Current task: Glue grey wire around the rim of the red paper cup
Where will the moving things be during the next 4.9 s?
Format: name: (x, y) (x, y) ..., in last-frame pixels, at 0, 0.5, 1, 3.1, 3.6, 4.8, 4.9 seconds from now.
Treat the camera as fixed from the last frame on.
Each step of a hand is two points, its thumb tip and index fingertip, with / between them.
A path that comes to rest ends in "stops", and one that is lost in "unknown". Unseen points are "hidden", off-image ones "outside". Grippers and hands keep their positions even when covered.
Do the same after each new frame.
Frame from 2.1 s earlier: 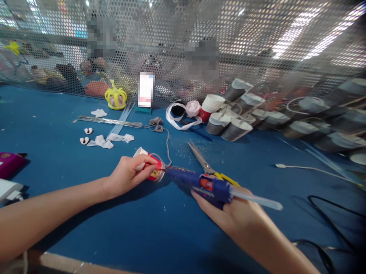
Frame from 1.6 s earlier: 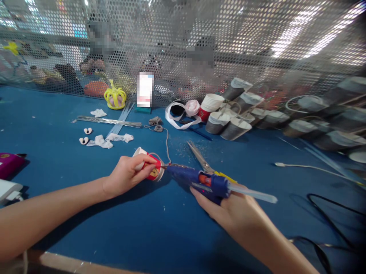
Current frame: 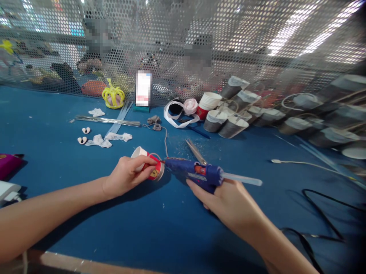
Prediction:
red paper cup: (149, 164) (150, 165) (150, 165) (148, 164) (150, 167) (156, 183) (157, 183)
blue hot glue gun: (197, 172) (194, 171) (195, 172) hidden (242, 148) (248, 157) (248, 157)
left hand: (153, 166)/(155, 166) (153, 166)/(156, 165) (154, 166)/(156, 165) (151, 163)/(154, 162) (152, 168)/(156, 166) (161, 193)/(166, 194) (160, 192)/(167, 189)

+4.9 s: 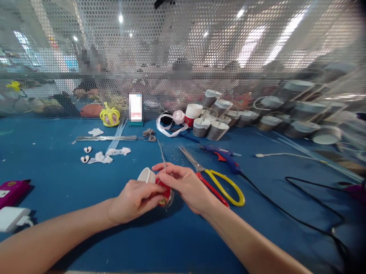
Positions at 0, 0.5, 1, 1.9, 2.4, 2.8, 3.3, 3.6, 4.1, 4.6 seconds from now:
red paper cup: (157, 187) (156, 187) (158, 191) (157, 188) (156, 186) (153, 178) (154, 170) (151, 178) (159, 193) (151, 178)
grey wire cord: (163, 157) (168, 161) (166, 162) (165, 160) (164, 158) (164, 157) (163, 153) (163, 156) (152, 157) (160, 155)
left hand: (160, 196)/(166, 192) (156, 186)/(161, 177) (160, 196)/(164, 188) (156, 190)/(160, 185) (155, 187)/(159, 181) (153, 184)/(157, 178) (153, 176)/(151, 156) (155, 174)/(157, 168) (162, 193)/(169, 186) (153, 174)/(158, 173)
right hand: (160, 173)/(161, 178) (174, 157)/(174, 164) (169, 163)/(171, 172) (159, 171)/(165, 179) (159, 171)/(164, 179) (167, 160)/(168, 174) (163, 170)/(170, 176) (166, 166)/(167, 173) (171, 159)/(148, 168) (223, 127)/(219, 128)

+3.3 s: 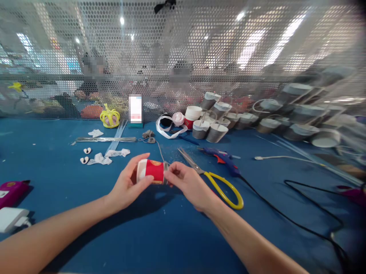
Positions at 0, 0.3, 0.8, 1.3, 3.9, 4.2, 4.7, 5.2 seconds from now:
red paper cup: (153, 171) (150, 179) (158, 195) (149, 179) stops
blue hot glue gun: (223, 157) (223, 157) (223, 157) (223, 157) (193, 184) (194, 181) (194, 181) (191, 177)
grey wire cord: (162, 155) (162, 157) (151, 158) (159, 156) stops
left hand: (152, 177)/(150, 157) (154, 176)/(156, 169) (161, 195)/(167, 188) (151, 176)/(156, 174) (152, 177)/(158, 176) stops
right hand: (161, 172)/(168, 177) (164, 168)/(165, 175) (169, 161)/(146, 170) (221, 129)/(218, 131) (188, 186)/(195, 199) (186, 187)/(191, 196) (189, 186)/(190, 193) (185, 179)/(189, 191)

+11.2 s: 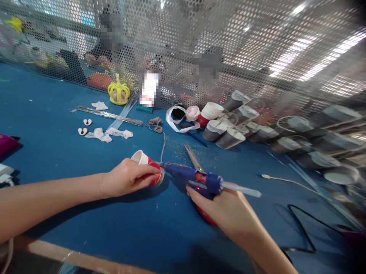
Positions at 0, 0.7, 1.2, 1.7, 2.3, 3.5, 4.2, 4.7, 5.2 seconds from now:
red paper cup: (149, 169) (148, 166) (149, 166) (151, 173) (153, 179) (156, 193) (157, 196) (156, 193) (152, 168)
blue hot glue gun: (196, 180) (213, 171) (228, 164) (221, 155) (225, 163) stops
grey wire cord: (164, 147) (164, 147) (164, 147) (164, 147) (167, 148) (176, 150) (174, 154) (169, 154) (168, 148)
left hand: (155, 176)/(158, 173) (153, 169)/(159, 172) (153, 170)/(158, 169) (156, 182)/(160, 178) (158, 191)/(161, 186) (156, 197)/(166, 191) (160, 208)/(165, 206) (159, 204)/(164, 202) (152, 173)/(160, 167)

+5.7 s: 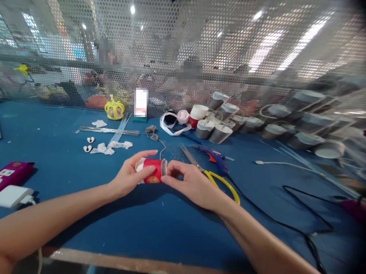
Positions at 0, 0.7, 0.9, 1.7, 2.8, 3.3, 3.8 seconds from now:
red paper cup: (152, 170) (156, 178) (155, 180) (152, 174) (151, 171) stops
blue hot glue gun: (216, 156) (216, 156) (216, 156) (214, 156) (196, 171) (198, 175) (200, 178)
left hand: (154, 167)/(155, 151) (160, 183)/(168, 174) (159, 185)/(168, 177) (153, 173)/(159, 169) (153, 177)/(159, 171) (154, 177)/(159, 169) (154, 176)/(160, 168)
right hand: (163, 174)/(171, 179) (164, 162)/(159, 169) (164, 157)/(150, 164) (217, 164)/(220, 165) (185, 179)/(198, 195) unknown

